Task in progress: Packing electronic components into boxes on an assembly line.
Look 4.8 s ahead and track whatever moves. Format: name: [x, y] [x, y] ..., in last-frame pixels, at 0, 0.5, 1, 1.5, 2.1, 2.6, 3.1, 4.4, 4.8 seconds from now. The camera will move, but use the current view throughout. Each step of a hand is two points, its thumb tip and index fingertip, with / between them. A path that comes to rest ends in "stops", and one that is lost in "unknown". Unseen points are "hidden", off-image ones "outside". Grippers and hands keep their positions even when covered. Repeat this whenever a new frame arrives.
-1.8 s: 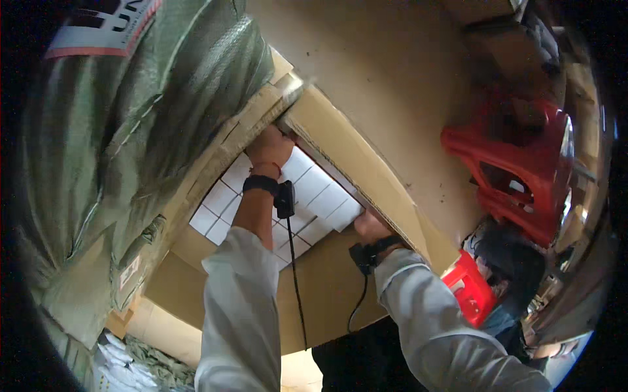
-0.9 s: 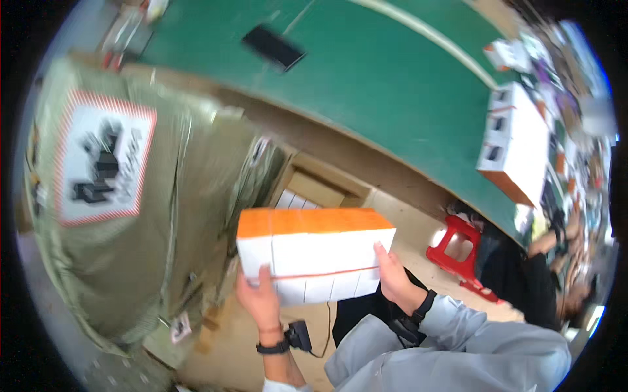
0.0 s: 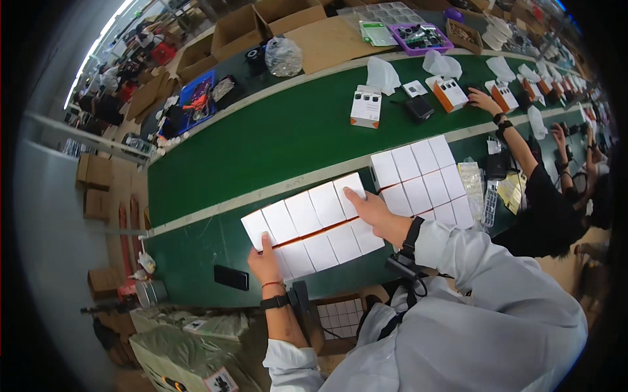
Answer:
double row of ten white-and-orange boxes: [312, 227] [324, 201] [322, 205] [324, 213] stops
row of five white-and-orange boxes: [339, 311] [339, 311] [339, 311] [339, 311] [339, 311] [339, 311] [337, 310] [333, 328] [322, 340]
left hand: [265, 234]/[268, 241] [279, 208]/[275, 225] [281, 202]/[273, 218] [259, 228]/[259, 229] [363, 382]/[365, 380] [336, 326]/[325, 325] [332, 318]/[318, 313] [322, 341]/[308, 337] [301, 362]/[282, 355]
right hand: [346, 188]/[353, 195] [350, 182]/[366, 185] [447, 191]/[463, 185] [452, 193]/[464, 186] [365, 349]/[364, 343] [359, 311]/[362, 312] [363, 315]/[363, 311] [363, 323]/[363, 315] [365, 333]/[369, 309]

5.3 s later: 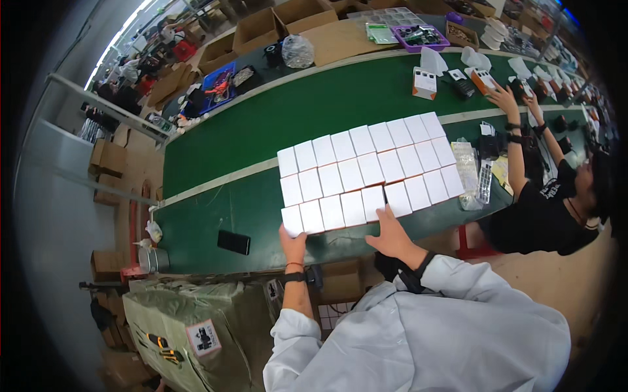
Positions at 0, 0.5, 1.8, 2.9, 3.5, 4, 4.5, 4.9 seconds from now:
row of five white-and-orange boxes: [343, 308] [343, 308] [343, 308] [343, 308] [342, 310] [346, 307] [340, 308] [328, 327]
left hand: [303, 233]/[288, 221] [321, 236]/[290, 222] [328, 228]/[289, 219] [340, 340]/[337, 339] [335, 317]/[320, 313] [335, 312]/[324, 309] [330, 319]/[321, 316] [319, 352]/[304, 346]
right hand: [370, 233]/[382, 209] [441, 211]/[460, 172] [397, 214]/[396, 192] [356, 326]/[361, 324] [363, 313]/[364, 314] [365, 309]/[368, 310] [363, 306]/[363, 298] [362, 320]/[362, 300]

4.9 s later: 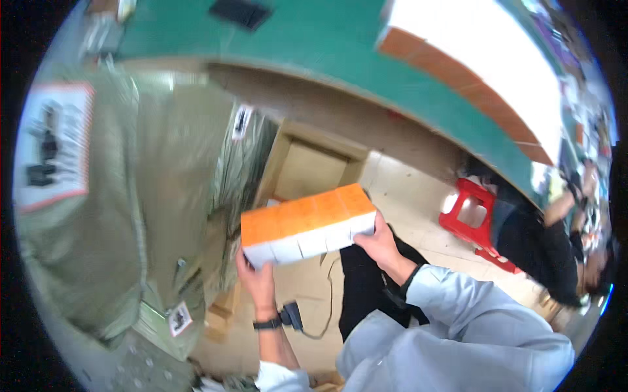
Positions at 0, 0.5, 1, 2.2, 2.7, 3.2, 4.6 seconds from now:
row of five white-and-orange boxes: [308, 225] [509, 180] [516, 148] [524, 147] stops
small white-and-orange product box: hidden hidden hidden [271, 209] [271, 209] [279, 213] [250, 218]
left hand: [268, 261]/[246, 242] [458, 174]/[438, 131] [476, 155]/[468, 108] [288, 278]/[280, 271] [279, 214]/[271, 214] [283, 225]/[271, 210] [265, 240]/[243, 217]
right hand: [354, 235]/[364, 204] [520, 205]/[530, 186] [516, 177]/[531, 162] [484, 233]/[481, 226] [306, 235]/[309, 236] [314, 229]/[318, 231] [338, 245]/[356, 216]

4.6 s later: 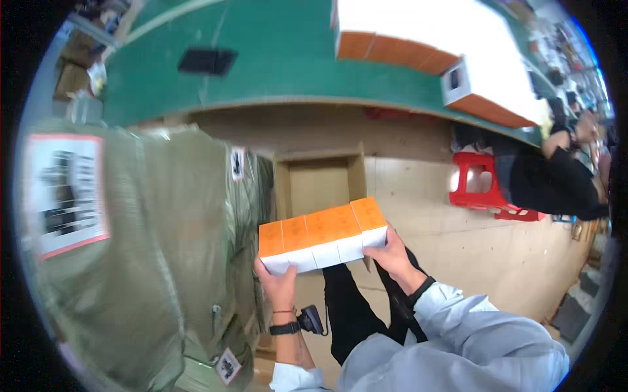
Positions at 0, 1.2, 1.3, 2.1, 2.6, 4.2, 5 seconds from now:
row of five white-and-orange boxes: [322, 236] [403, 67] stops
large open cardboard carton: [319, 191] [319, 191] [319, 191] [319, 191] [329, 209] outside hidden
small white-and-orange product box: [273, 248] [325, 50] stops
left hand: [293, 264]/[265, 249] [330, 121]/[282, 96] [324, 129]/[281, 109] [325, 240]/[330, 251] [335, 234]/[336, 233] outside [388, 368]/[385, 365]
right hand: [364, 249]/[373, 217] [413, 164]/[409, 139] [411, 171]/[407, 148] [481, 348]/[483, 342] [494, 337]/[494, 332] [412, 324]/[410, 317] [490, 283]/[488, 279]

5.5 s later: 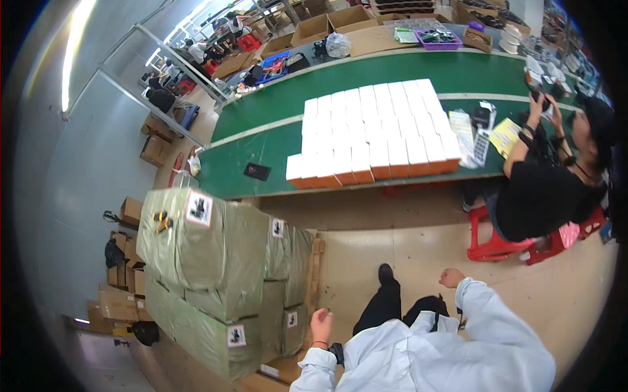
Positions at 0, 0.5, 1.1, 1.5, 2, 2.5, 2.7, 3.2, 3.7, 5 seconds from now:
small white-and-orange product box: [294, 171] [294, 171] [295, 178] [287, 172] [292, 175] [285, 159] [282, 151] [307, 96] [349, 75] [340, 90]
left hand: [327, 314]/[321, 310] [297, 203]/[279, 168] [297, 192]/[295, 170] [291, 190]/[286, 161] [295, 188]/[290, 164] [272, 181]/[275, 155] [271, 171]/[268, 136] [302, 115]/[304, 77] [356, 84]/[342, 71] [343, 101]/[353, 70]
right hand: [438, 282]/[440, 278] [395, 223]/[394, 222] [370, 192]/[369, 191] [395, 312]/[395, 311] [421, 239]/[421, 238] [459, 208]/[459, 206] [471, 219]/[472, 218] [352, 124]/[347, 95] [350, 89]/[363, 76] [360, 96]/[349, 82]

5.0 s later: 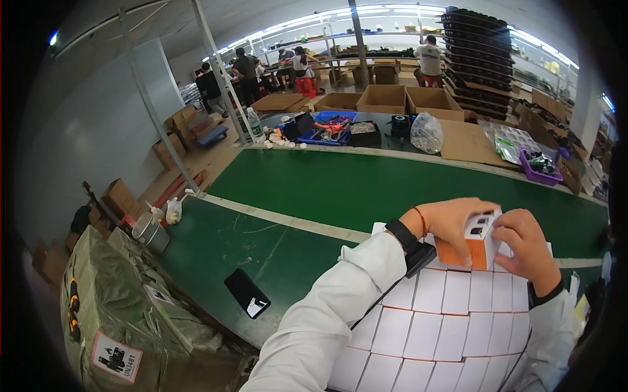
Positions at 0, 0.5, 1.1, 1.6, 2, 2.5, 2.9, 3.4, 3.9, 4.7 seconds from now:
small white-and-orange product box: [471, 240] [455, 190] [494, 179] [534, 194] [530, 185] [407, 195] [428, 198] [428, 198] [428, 198] hidden
white protective bag: hidden hidden hidden hidden [527, 202] [493, 212] [485, 212] [464, 210] [385, 168] [401, 183]
left hand: [463, 262]/[496, 205] [444, 217]/[460, 165] [481, 175]/[507, 167] [514, 177]/[534, 175] [506, 179]/[532, 168] [419, 194]/[387, 174] [473, 217]/[461, 215] [454, 181]/[449, 180] [363, 169]/[357, 173] [480, 220]/[478, 194]
right hand: [493, 263]/[497, 236] [499, 220]/[502, 214] [498, 175]/[478, 172] [515, 179]/[497, 165] [522, 184]/[510, 173] [485, 207]/[487, 194] [476, 203]/[484, 184] [524, 226]/[526, 208] [531, 251]/[542, 238] [551, 243]/[562, 229]

